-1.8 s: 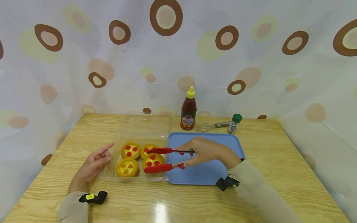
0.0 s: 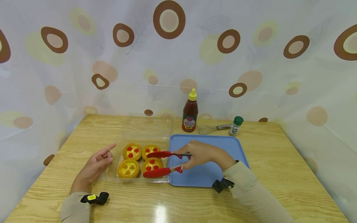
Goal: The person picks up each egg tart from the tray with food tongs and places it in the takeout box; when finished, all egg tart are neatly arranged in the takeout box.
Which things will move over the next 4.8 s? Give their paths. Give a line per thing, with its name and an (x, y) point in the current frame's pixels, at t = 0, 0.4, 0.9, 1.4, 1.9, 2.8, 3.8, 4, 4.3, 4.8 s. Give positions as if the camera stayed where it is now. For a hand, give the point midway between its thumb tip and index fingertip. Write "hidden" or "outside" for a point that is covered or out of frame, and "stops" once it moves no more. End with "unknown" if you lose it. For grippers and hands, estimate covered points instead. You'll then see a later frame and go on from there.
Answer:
red-tipped metal food tongs: (177, 162) (178, 162) (180, 161) (188, 163) (202, 166) (251, 166) (271, 160) (270, 159) stops
right hand: (182, 159) (182, 159) (185, 159) (193, 159) (206, 161) (256, 162) (273, 155) (272, 154) stops

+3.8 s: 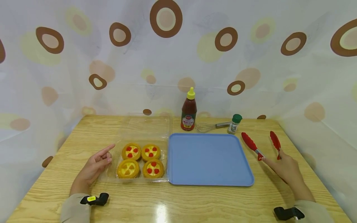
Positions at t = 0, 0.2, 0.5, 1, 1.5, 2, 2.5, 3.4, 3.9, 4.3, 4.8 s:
right hand: (272, 152) (270, 151) (267, 150) (269, 151) (268, 151) (259, 143) (225, 132) (185, 123) (183, 120) (182, 115) (178, 135)

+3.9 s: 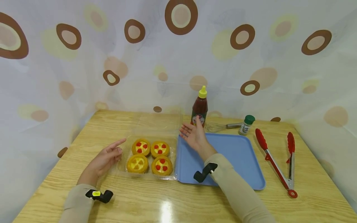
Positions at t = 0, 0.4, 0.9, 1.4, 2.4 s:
clear plastic hinged takeout box: (152, 144) (151, 140) (149, 151) (147, 154) (149, 146)
left hand: (131, 143) (131, 143) (125, 143) (120, 153) (125, 147)
right hand: (194, 119) (192, 114) (188, 134) (183, 161) (182, 153)

